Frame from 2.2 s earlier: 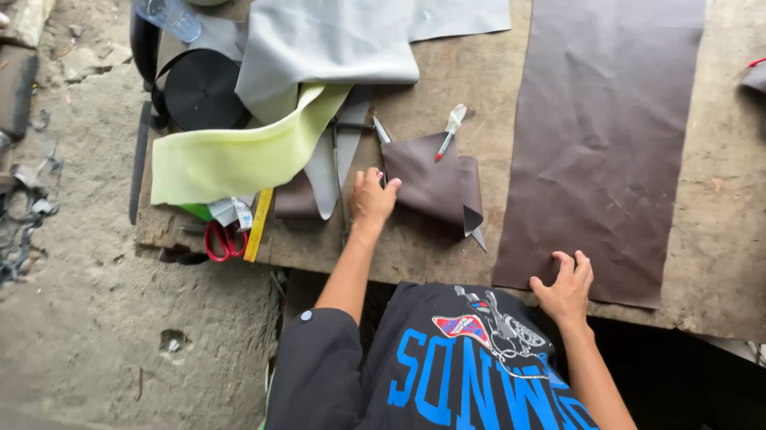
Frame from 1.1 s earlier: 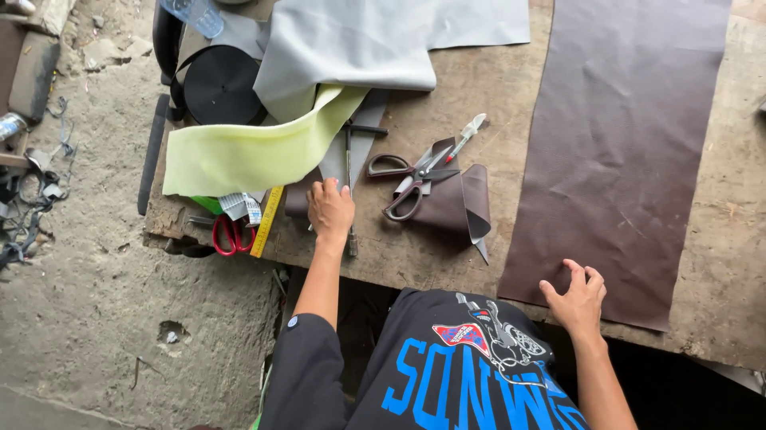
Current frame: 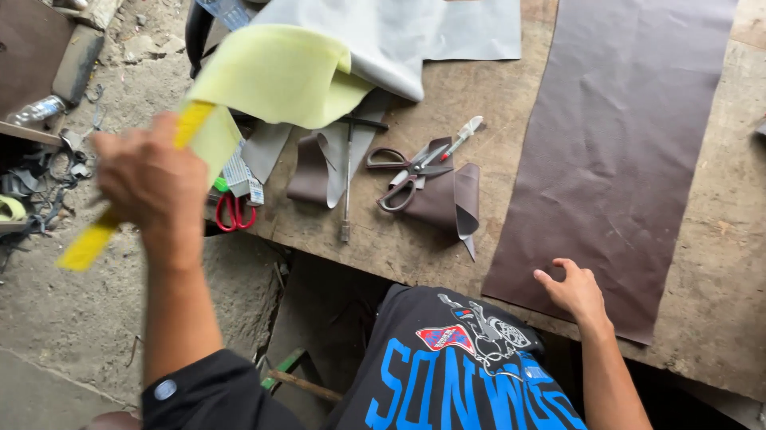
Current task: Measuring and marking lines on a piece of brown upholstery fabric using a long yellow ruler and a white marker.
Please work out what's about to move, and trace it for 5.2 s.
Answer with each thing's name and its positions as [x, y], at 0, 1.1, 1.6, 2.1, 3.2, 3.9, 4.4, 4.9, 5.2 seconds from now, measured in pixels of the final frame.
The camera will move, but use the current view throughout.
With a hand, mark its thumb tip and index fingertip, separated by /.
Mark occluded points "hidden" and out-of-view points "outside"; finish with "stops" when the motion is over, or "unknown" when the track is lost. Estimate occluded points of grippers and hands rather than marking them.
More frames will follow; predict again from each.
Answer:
long yellow ruler: [194, 119] [489, 134] [502, 160] [468, 123] [733, 378] [708, 383] [675, 367] [582, 284] [636, 281]
white marker: hidden hidden hidden hidden [486, 282] [438, 243] [436, 243] [438, 271] [441, 287]
long brown upholstery fabric panel: [610, 161] [610, 161] [610, 161] [610, 161] [593, 204] [554, 194] [555, 191] [557, 179] [581, 164]
pale yellow foam strip: [273, 78] [302, 108] [282, 120] stops
light grey fabric piece: [365, 36] [415, 33] [419, 42] stops
left hand: [161, 120]/[168, 115] [429, 220]/[411, 197] [400, 314]/[400, 308] [405, 267]/[404, 258] [524, 281]/[497, 270] [450, 253]/[437, 241] [456, 249]/[435, 239] [453, 270]/[442, 280] [455, 261]/[452, 269]
right hand: [538, 271]/[556, 264] [523, 224]/[541, 184] [495, 209]/[474, 216] [517, 230]/[526, 212] [707, 365]/[710, 355] [647, 361]/[648, 351] [635, 350]/[650, 346] [570, 303]/[590, 300] [604, 301]/[606, 305]

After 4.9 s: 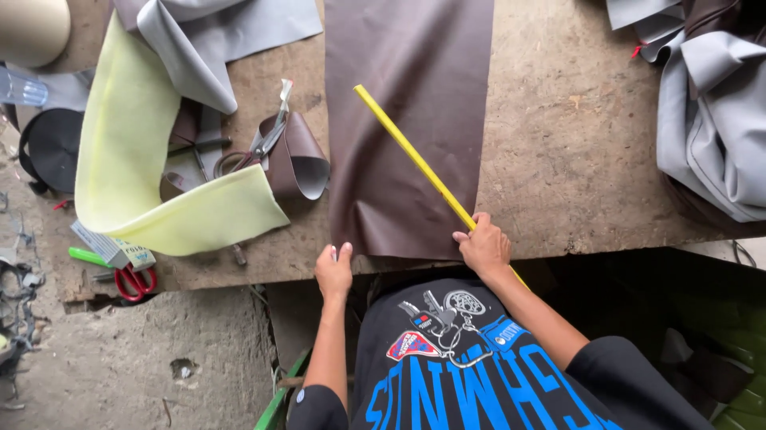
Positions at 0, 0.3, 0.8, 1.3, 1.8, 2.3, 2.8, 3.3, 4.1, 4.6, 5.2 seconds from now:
long yellow ruler: [461, 213] [505, 191] [579, 114] [498, 165] [572, 226] [589, 219] [594, 221] [598, 219] [599, 219] [577, 219] [571, 223]
white marker: [334, 253] [326, 273] [303, 165] [341, 218] [322, 218] hidden hidden hidden hidden [365, 205] [348, 210]
long brown upholstery fabric panel: [405, 122] [412, 100] [433, 29] [428, 101] [417, 129] [414, 139] stops
left hand: [347, 246]/[341, 259] [330, 243]/[332, 251] [317, 149]/[311, 180] [349, 214]/[345, 223] [331, 212]/[326, 217] [396, 210]/[386, 193] [391, 206]/[385, 194] [395, 209]/[395, 198] [397, 206]/[395, 195] [361, 212]/[362, 192] [363, 211]/[362, 195]
right hand: [457, 234]/[476, 223] [484, 221]/[493, 221] [538, 112]/[554, 115] [506, 204]/[516, 206] [517, 222]/[529, 195] [516, 223]/[521, 193] [514, 220]/[523, 210] [529, 220]/[536, 210] stops

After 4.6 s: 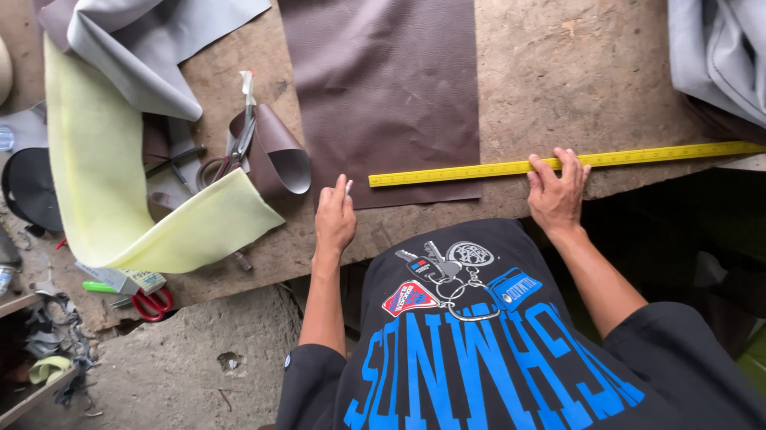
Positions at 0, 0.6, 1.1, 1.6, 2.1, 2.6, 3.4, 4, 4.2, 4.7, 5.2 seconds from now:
long yellow ruler: [580, 160] [574, 165] [558, 167] [548, 169] [545, 168] [535, 169] [546, 166] [570, 159] [567, 160] [562, 166] [566, 168]
white marker: [348, 189] [332, 198] [331, 188] [336, 185] [337, 187] [340, 185] [312, 199] [312, 200] [306, 216] [324, 203] [330, 202]
left hand: [346, 197]/[343, 175] [347, 196]/[343, 179] [343, 184]/[343, 179] [345, 178]/[350, 179] [347, 180]/[350, 185] [347, 178]/[354, 180] [316, 204]/[319, 197] [324, 200]/[312, 204] [309, 209]/[318, 206] [331, 202]/[331, 196] [337, 189]/[337, 195]

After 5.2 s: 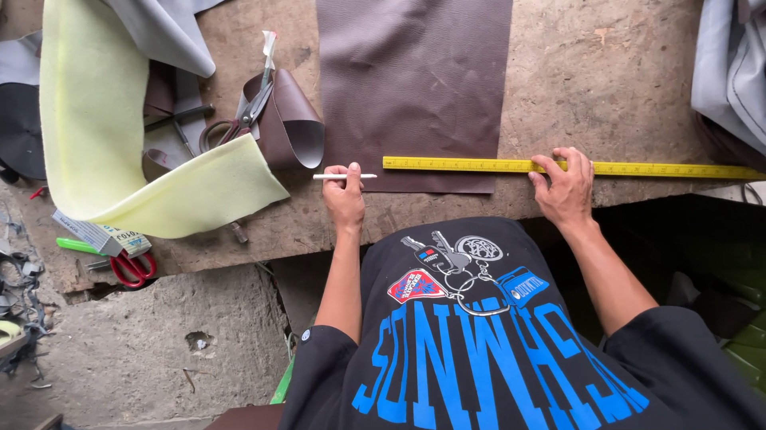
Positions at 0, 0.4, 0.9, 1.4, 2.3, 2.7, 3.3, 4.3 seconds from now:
long yellow ruler: [584, 168] [579, 164] [568, 163] [570, 163] [561, 164] [566, 147] [602, 123] [602, 123]
white marker: [345, 177] [349, 173] [356, 167] [358, 166] [363, 174] [329, 161] [323, 169] [316, 222]
long brown upholstery fabric panel: [413, 96] [413, 96] [413, 96] [413, 96] [413, 96] [413, 96] [416, 58] [400, 96]
left hand: [354, 164]/[352, 171] [364, 169]/[359, 167] [364, 159]/[364, 165] [367, 165]/[364, 164] [374, 172]/[372, 170] [342, 170]/[315, 159] [335, 171]/[329, 171] [321, 220]/[312, 216]
right hand: [530, 172]/[536, 159] [529, 171]/[535, 158] [531, 172]/[535, 158] [531, 172]/[536, 158] [531, 171]/[535, 157] [538, 146]/[542, 133] [492, 160]/[517, 153] [508, 178]/[523, 154]

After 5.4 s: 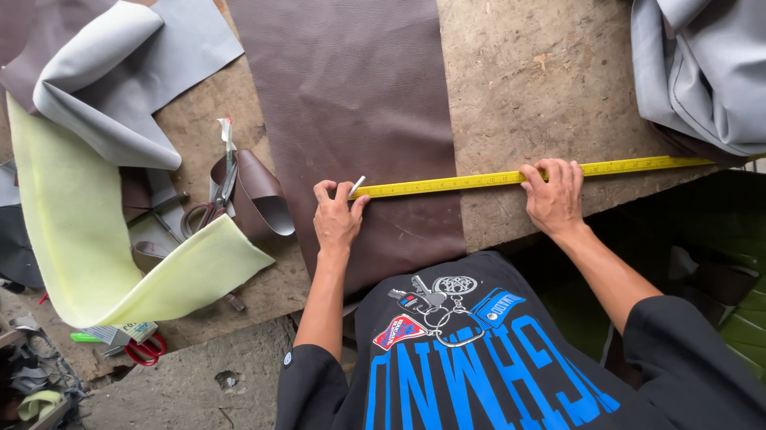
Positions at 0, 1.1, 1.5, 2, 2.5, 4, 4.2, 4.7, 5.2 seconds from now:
long yellow ruler: [557, 173] [539, 227] [532, 234] [519, 263] [522, 259] [499, 226] [483, 224] [472, 219] [466, 217]
white marker: [356, 188] [271, 290] [249, 297] [323, 218] [317, 210] [281, 220] [274, 212] [278, 211] [278, 200]
long brown upholstery fabric panel: [361, 131] [334, 168] [327, 167] stops
left hand: [367, 198]/[352, 190] [283, 291]/[274, 295] [271, 294]/[251, 299] [339, 218]/[311, 207] [334, 208]/[302, 198] [274, 211]/[295, 207] [280, 200]/[290, 204] [285, 203]/[291, 204] [284, 193]/[294, 196]
right hand: [522, 182]/[524, 170] [511, 198]/[517, 195] [490, 206]/[499, 200] [478, 203]/[484, 201] [472, 200]/[475, 195] stops

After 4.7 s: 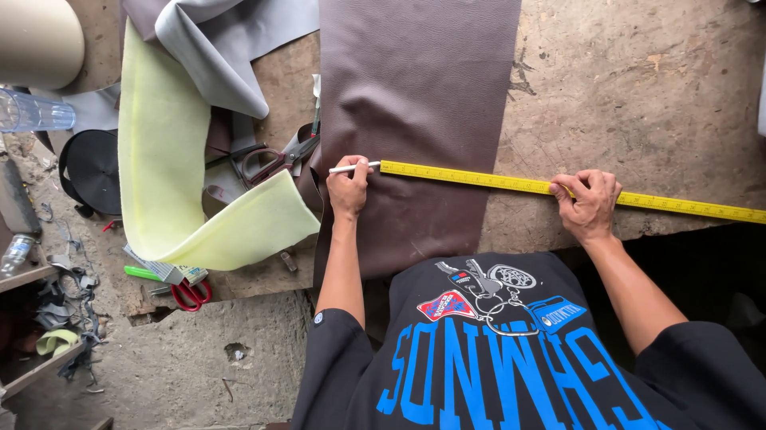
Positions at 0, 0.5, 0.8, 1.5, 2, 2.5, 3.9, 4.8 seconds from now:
long yellow ruler: [580, 192] [577, 190] [573, 191] [572, 188] [573, 189] [595, 184] [599, 158] [595, 146]
white marker: [354, 167] [352, 158] [351, 158] [354, 161] [355, 163] [303, 276] [307, 326] [338, 227]
long brown upholstery fabric panel: [412, 134] [412, 134] [412, 134] [412, 134] [412, 134] [408, 127] [384, 118] [386, 103]
left hand: [364, 160]/[368, 162] [360, 152]/[368, 157] [360, 151]/[366, 157] [361, 154]/[367, 162] [363, 158]/[367, 166] [312, 273]/[317, 274] [314, 319]/[314, 330] [349, 219]/[347, 222]
right hand: [552, 186]/[556, 183] [553, 185]/[557, 182] [552, 185]/[556, 181] [551, 183]/[557, 180] [551, 184]/[557, 180] [567, 188]/[577, 170] [533, 150]/[543, 139] [532, 140]/[542, 127]

